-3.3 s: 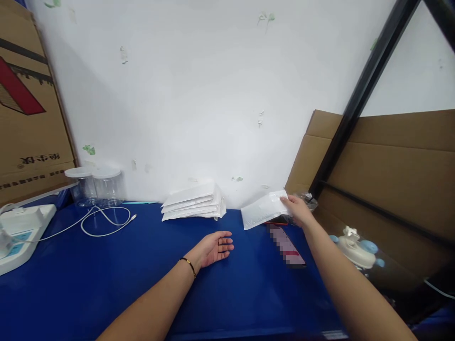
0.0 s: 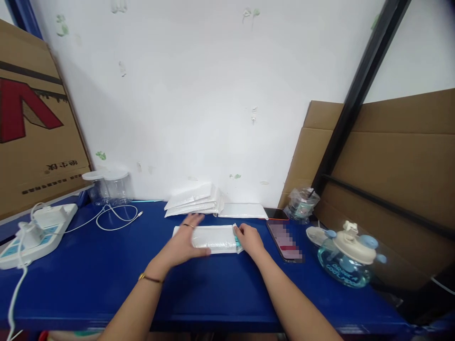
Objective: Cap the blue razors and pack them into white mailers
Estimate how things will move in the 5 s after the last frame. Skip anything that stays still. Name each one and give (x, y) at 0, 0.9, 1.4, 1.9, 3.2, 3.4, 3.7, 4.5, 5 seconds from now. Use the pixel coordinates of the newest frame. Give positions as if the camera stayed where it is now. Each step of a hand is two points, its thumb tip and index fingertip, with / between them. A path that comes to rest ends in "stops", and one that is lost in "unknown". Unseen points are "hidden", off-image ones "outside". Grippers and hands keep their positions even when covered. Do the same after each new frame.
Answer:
white padded mailer: (208, 240) (216, 226) (215, 226) (204, 234) (158, 233) (157, 232) (156, 232) stops
bunch of light blue razors: (237, 242) (239, 238) (237, 236) (230, 240) (214, 242) (214, 247) (213, 248) (225, 248) (225, 248)
light blue razor: hidden hidden hidden hidden hidden hidden hidden (222, 236) (221, 226)
left hand: (206, 251)/(201, 216) (200, 229)/(218, 218) (203, 231)/(222, 215) (195, 246)/(215, 223) (148, 252)/(170, 216) (177, 233)/(178, 220) (177, 229)/(176, 218) (216, 243)/(213, 240) (217, 226)/(216, 227)
right hand: (236, 227)/(238, 236) (239, 247)/(231, 227) (234, 241)/(228, 231) (228, 243)/(227, 240) (224, 247)/(225, 240) (221, 255)/(221, 240) (218, 257)/(215, 243) (236, 235)/(232, 233) (241, 228)/(239, 231)

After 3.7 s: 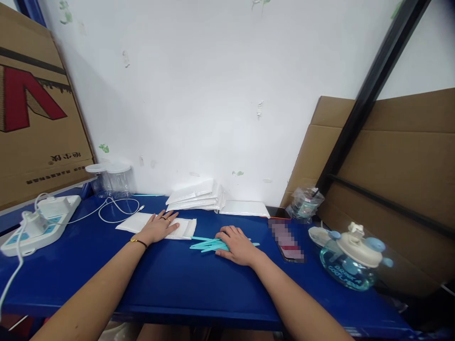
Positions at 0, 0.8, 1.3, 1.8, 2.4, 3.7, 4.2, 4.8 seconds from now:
bunch of light blue razors: (213, 244) (225, 245) stops
light blue razor: hidden (223, 232) (222, 222) (220, 220) (220, 220) hidden hidden hidden
light blue razor: hidden hidden (214, 232) (220, 230) (220, 224) hidden hidden hidden
light blue razor: hidden hidden hidden hidden hidden hidden (229, 235) (214, 218)
left hand: (178, 224)/(178, 213) (217, 239)/(213, 236) (218, 222)/(217, 223) (215, 229)/(213, 230) (221, 230)/(217, 228) (213, 223)/(213, 222) (222, 235)/(219, 235) (209, 216)/(208, 221)
right hand: (218, 253)/(215, 239) (237, 232)/(233, 230) (242, 225)/(240, 228) (234, 228)/(232, 228) (240, 227)/(240, 228) (244, 225)/(245, 225) (243, 239)/(245, 238) (246, 227)/(247, 227)

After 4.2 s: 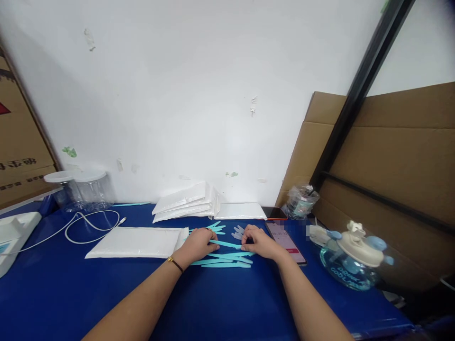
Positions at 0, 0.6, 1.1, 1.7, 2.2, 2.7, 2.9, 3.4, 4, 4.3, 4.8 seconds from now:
light blue razor: (227, 244) (209, 226) hidden hidden hidden hidden hidden hidden hidden hidden hidden
light blue razor: hidden (240, 254) (227, 249) (212, 228) hidden hidden hidden hidden hidden hidden hidden
light blue razor: hidden (230, 257) (230, 257) (230, 257) (227, 245) (214, 232) hidden hidden hidden hidden hidden
light blue razor: hidden (208, 261) (208, 261) (208, 261) (208, 261) (208, 261) (215, 256) (219, 238) (215, 236) hidden hidden
light blue razor: (226, 265) (226, 265) (226, 265) (226, 265) (226, 265) (226, 265) (226, 265) (226, 265) (230, 264) (229, 254) (225, 247)
clear plastic razor cap: hidden hidden hidden hidden hidden hidden hidden hidden hidden (242, 256) (246, 236)
left hand: (219, 246)/(216, 246) (204, 225)/(202, 231) (219, 237)/(218, 239) (207, 231)/(208, 228) (216, 243)/(214, 245) (210, 239)/(208, 235) (213, 259)/(211, 256) (216, 237)/(214, 239) (225, 265)/(224, 256) (222, 254)/(221, 255) (219, 248)/(216, 249)
right hand: (243, 248)/(244, 246) (245, 234)/(246, 233) (245, 251)/(245, 248) (246, 231)/(246, 231) (243, 250)/(244, 252) (247, 230)/(246, 232) (241, 238)/(240, 240) (233, 238)/(233, 240) (243, 240)/(242, 242) (240, 258)/(240, 259) (247, 235)/(245, 233)

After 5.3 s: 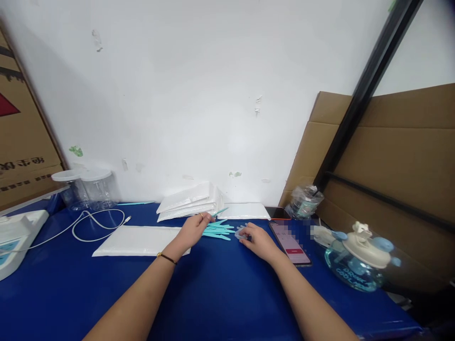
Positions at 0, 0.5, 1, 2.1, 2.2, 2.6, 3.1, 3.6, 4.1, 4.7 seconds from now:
light blue razor: (215, 215) (218, 223) (218, 223) (231, 251) (231, 258) (225, 263) stops
light blue razor: hidden hidden hidden hidden (219, 235) (218, 238) (223, 239) (228, 249) (224, 253) (224, 253)
left hand: (211, 215)/(213, 223) (214, 223)/(212, 231) (215, 227)/(213, 234) (227, 249)/(225, 255) (228, 252)/(225, 256) (212, 238)/(212, 237) (218, 239)/(217, 240) (225, 250)/(223, 250) (214, 233)/(214, 233) (215, 228)/(215, 232)
right hand: (243, 239)/(241, 238) (242, 233)/(240, 235) (249, 222)/(248, 225) (245, 233)/(247, 239) (254, 230)/(253, 233) (256, 241)/(254, 243) (242, 240)/(241, 243) (242, 250)/(238, 252) (244, 236)/(244, 237) (248, 231)/(248, 232)

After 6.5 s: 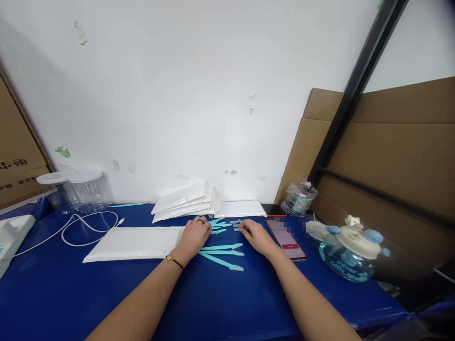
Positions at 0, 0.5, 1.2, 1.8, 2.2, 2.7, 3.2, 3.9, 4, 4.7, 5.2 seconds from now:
light blue razor: hidden hidden hidden (216, 226) (219, 225) (223, 231) (220, 243) stops

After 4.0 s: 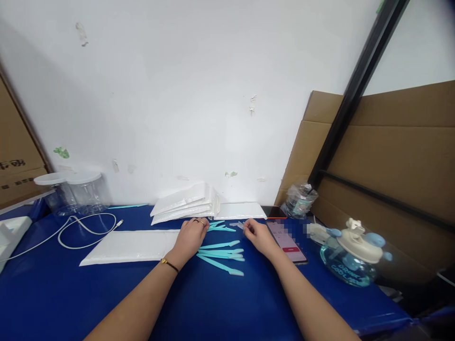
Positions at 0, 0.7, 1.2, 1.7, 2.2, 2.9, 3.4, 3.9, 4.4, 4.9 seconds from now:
light blue razor: hidden hidden hidden hidden (214, 233) (220, 228) (222, 231) (223, 234) (221, 244) hidden
clear plastic razor cap: hidden hidden hidden hidden (248, 227) (237, 227) (233, 230) (231, 234) (236, 242) hidden
left hand: (207, 225)/(207, 230) (211, 227)/(209, 234) (210, 226)/(209, 233) (205, 233)/(209, 228) (205, 231)/(205, 237) (212, 227)/(211, 233) (214, 229)/(213, 235) (217, 234)/(217, 238) (207, 234)/(210, 232) (208, 234)/(207, 236)
right hand: (245, 229)/(244, 231) (239, 232)/(238, 230) (240, 232)/(240, 229) (250, 229)/(246, 225) (254, 230)/(250, 229) (240, 228)/(239, 224) (237, 231)/(235, 227) (235, 237)/(233, 233) (247, 230)/(238, 227) (242, 232)/(242, 234)

